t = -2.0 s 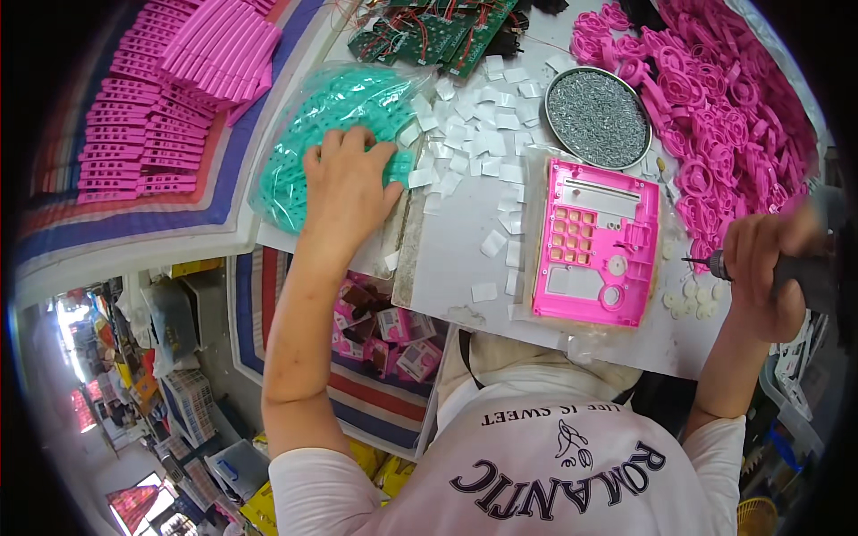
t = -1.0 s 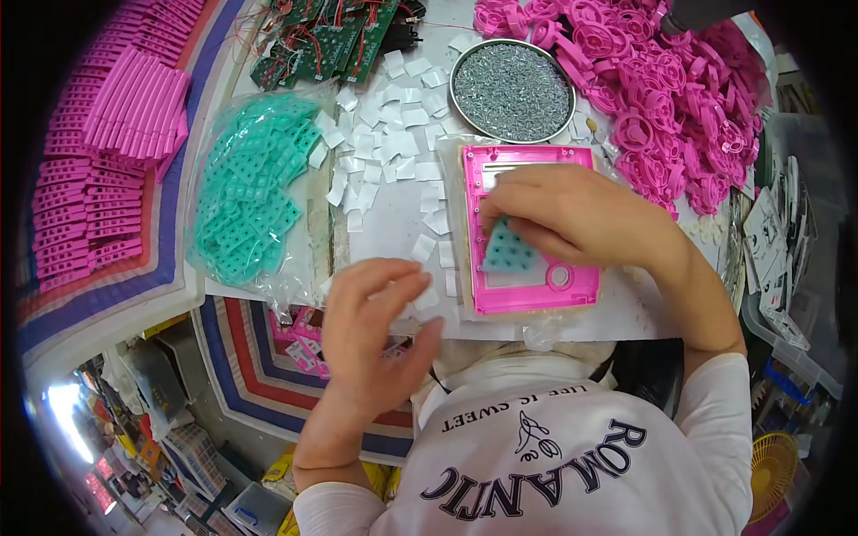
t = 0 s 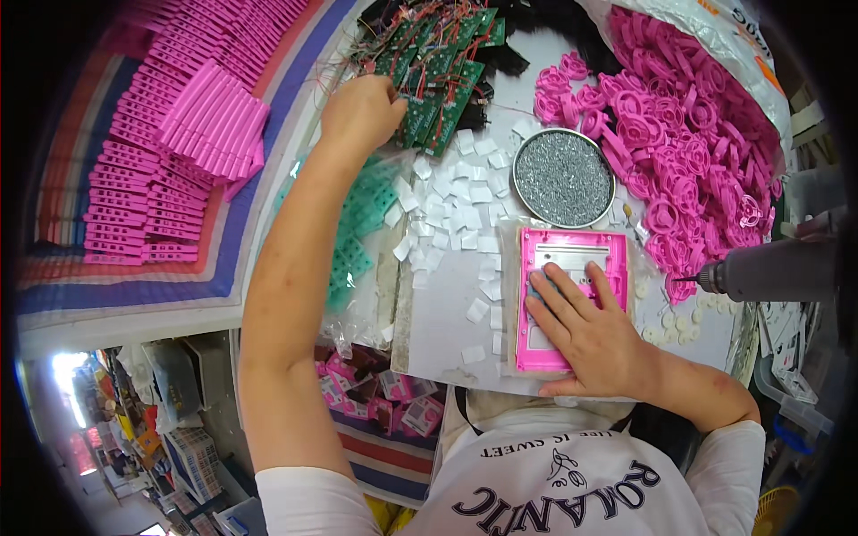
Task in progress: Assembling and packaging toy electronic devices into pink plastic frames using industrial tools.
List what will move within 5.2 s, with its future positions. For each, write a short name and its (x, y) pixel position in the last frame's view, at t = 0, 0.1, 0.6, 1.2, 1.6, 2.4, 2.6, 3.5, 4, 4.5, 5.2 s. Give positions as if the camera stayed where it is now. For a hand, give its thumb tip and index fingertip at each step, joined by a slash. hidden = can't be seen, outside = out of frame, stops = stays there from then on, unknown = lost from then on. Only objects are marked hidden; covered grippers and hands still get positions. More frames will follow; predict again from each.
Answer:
brown and green circuit board with wires: hidden hidden hidden (371, 12) (374, 63) (415, 266) (431, 278) (474, 307) (488, 359) (532, 425) (553, 329)
left hand: (405, 102)/(390, 100) (420, 71)/(401, 71) (370, 59)/(358, 61) (345, 19)/(339, 26) (325, 104)/(346, 100) (404, 287)/(417, 254) (415, 289)/(426, 253) (438, 306)/(473, 260) (478, 369)/(490, 358) (510, 416)/(516, 402) (534, 362)/(535, 334)
right hand: (543, 389)/(537, 301) (544, 387)/(537, 300) (542, 383)/(535, 302) (543, 381)/(538, 303) (576, 331)/(585, 281) (658, 296)/(652, 293) (681, 384)/(678, 351) (532, 354)/(555, 358) (656, 379)/(664, 327) (599, 421)/(587, 380) (563, 329)/(546, 282)

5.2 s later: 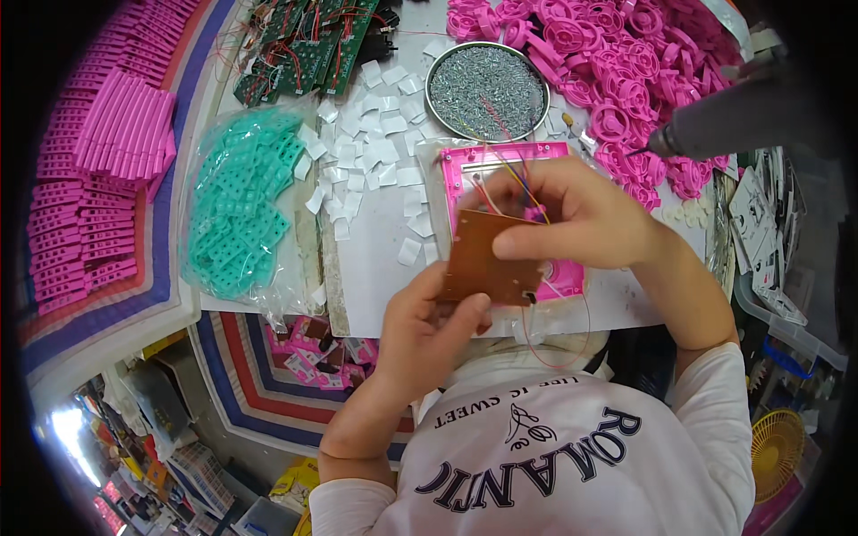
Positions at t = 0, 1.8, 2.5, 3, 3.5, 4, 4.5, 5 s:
grey electric screwdriver: (744, 114) (744, 114) (744, 114) (744, 114) (710, 64) (749, 244) (754, 240) (760, 242)
brown and green circuit board with wires: (493, 259) (493, 223) (488, 216) stops
left hand: (479, 302)/(475, 269) (446, 318)/(428, 260) (485, 315)/(482, 262) (465, 84)/(452, 83) (486, 126)/(480, 118) (507, 256)/(509, 252) (511, 256)/(512, 251) (513, 257)/(516, 251)
right hand: (505, 257)/(476, 205) (485, 204)/(482, 182) (507, 286)/(497, 225) (508, 288)/(500, 232) (725, 75)/outside (683, 298)/(646, 182) (696, 318)/(684, 216) (704, 313)/(692, 216)

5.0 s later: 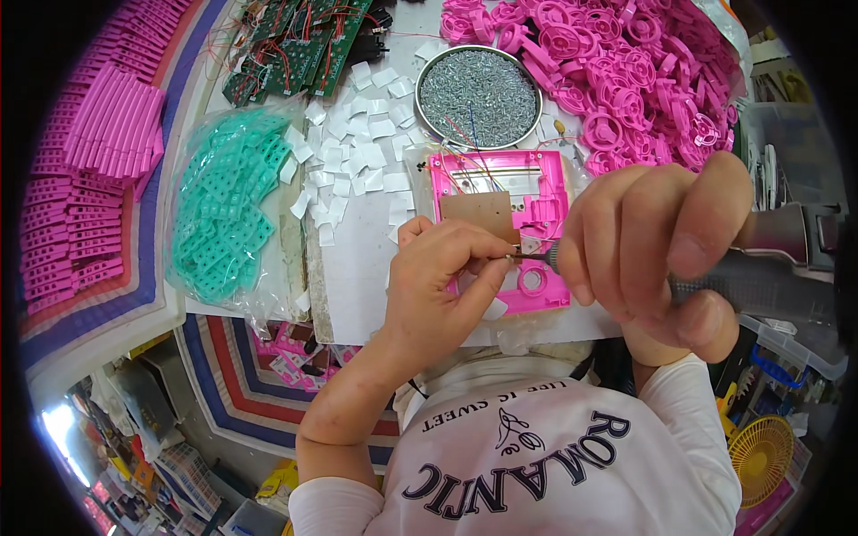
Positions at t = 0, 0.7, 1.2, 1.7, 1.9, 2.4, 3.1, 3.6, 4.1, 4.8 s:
grey electric screwdriver: (757, 272) (712, 169) (672, 184) (730, 251) (740, 221) (647, 133) (657, 133) (705, 225) (660, 253) (709, 19)
left hand: (501, 268)/(505, 262) (466, 259)/(469, 255) (474, 267)/(473, 264) (493, 259)/(495, 251) (503, 240)/(497, 227) (470, 96)/(474, 97) (432, 196)/(426, 189) (468, 266)/(470, 253) (470, 319)/(466, 306) (461, 275)/(466, 281)
right hand: (696, 344)/(690, 243) (578, 205)/(565, 155) (505, 215)/(515, 176) (635, 319)/(606, 217) (652, 266)/(614, 185) (492, 200)/(478, 148) (469, 213)/(462, 157) (540, 307)/(531, 235) (470, 310)/(488, 267) (499, 272)/(493, 258)

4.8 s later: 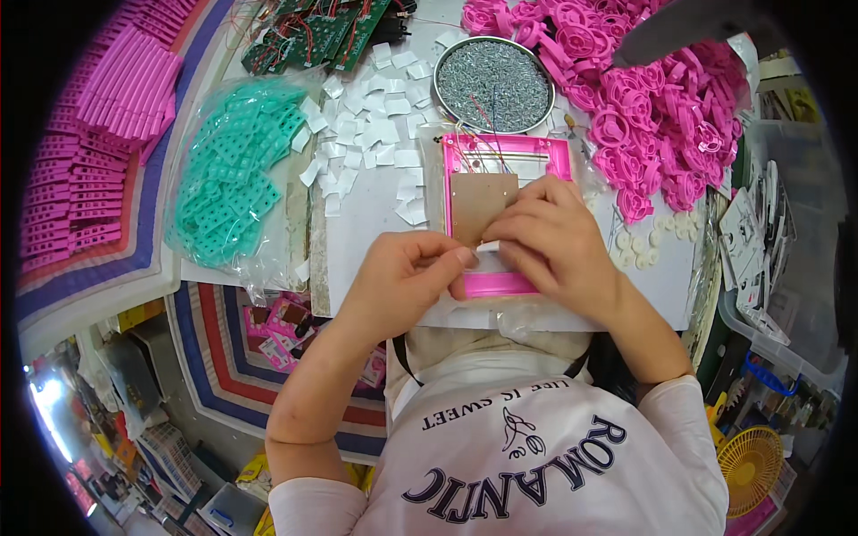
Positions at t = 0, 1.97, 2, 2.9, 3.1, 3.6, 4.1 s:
left hand: (464, 253)/(468, 261) (471, 265)/(474, 261) (471, 265)/(475, 260) (485, 269)/(484, 268) (482, 272)/(482, 270) (474, 256)/(479, 246) (468, 254)/(480, 235)
right hand: (502, 253)/(497, 237) (502, 255)/(500, 239) (503, 258)/(501, 242) (504, 271)/(498, 254) (507, 270)/(503, 254) (499, 291)/(491, 270) (500, 284)/(496, 265)

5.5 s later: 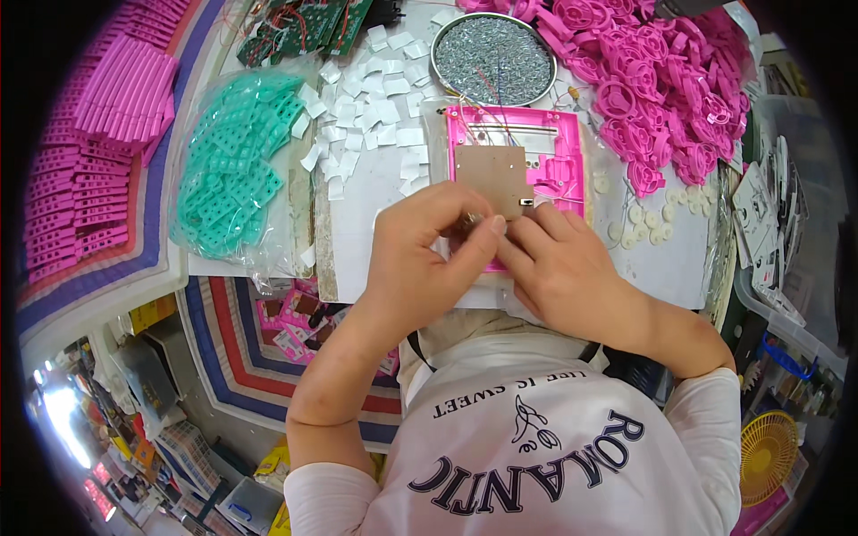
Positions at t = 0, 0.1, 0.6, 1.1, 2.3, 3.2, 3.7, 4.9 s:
left hand: (496, 226)/(487, 226) (507, 243)/(497, 241) (538, 261)/(538, 248) (489, 273)/(495, 257) (534, 306)/(553, 269) (493, 139)/(496, 126) (478, 145)/(489, 129) (469, 151)/(483, 157)
right hand: (521, 274)/(490, 231) (531, 267)/(507, 221) (565, 269)/(573, 242) (574, 280)/(575, 272) (528, 145)/(540, 139) (529, 139)/(510, 114) (510, 138)/(506, 124) (552, 182)/(556, 176)

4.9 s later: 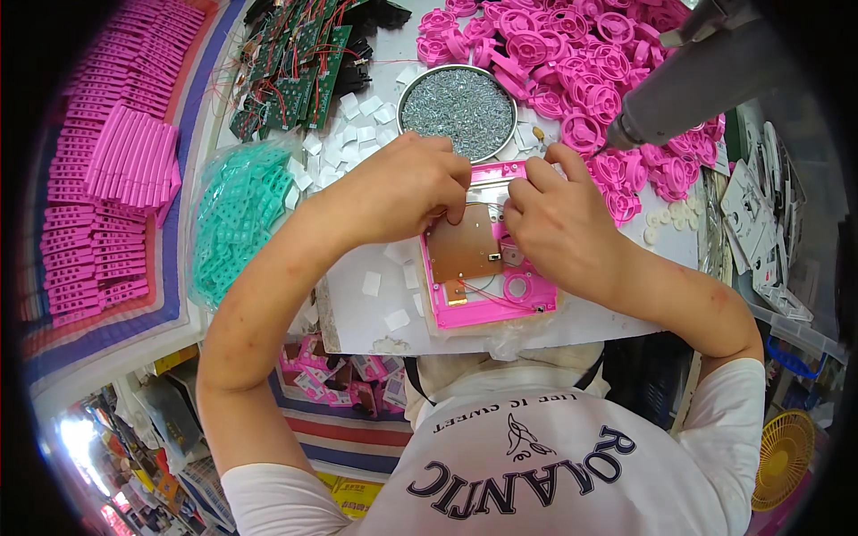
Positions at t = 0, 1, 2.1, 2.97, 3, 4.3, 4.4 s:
left hand: (442, 209)/(455, 214) (454, 208)/(452, 208) (492, 218)/(488, 212) (494, 202)/(484, 193) (494, 201)/(484, 193) (484, 192)/(478, 189) (484, 192)/(477, 188)
right hand: (523, 228)/(527, 222) (498, 186)/(497, 180) (525, 255)/(521, 241) (528, 221)/(512, 205) (526, 220)/(512, 205) (521, 244)/(506, 212) (517, 244)/(504, 211)

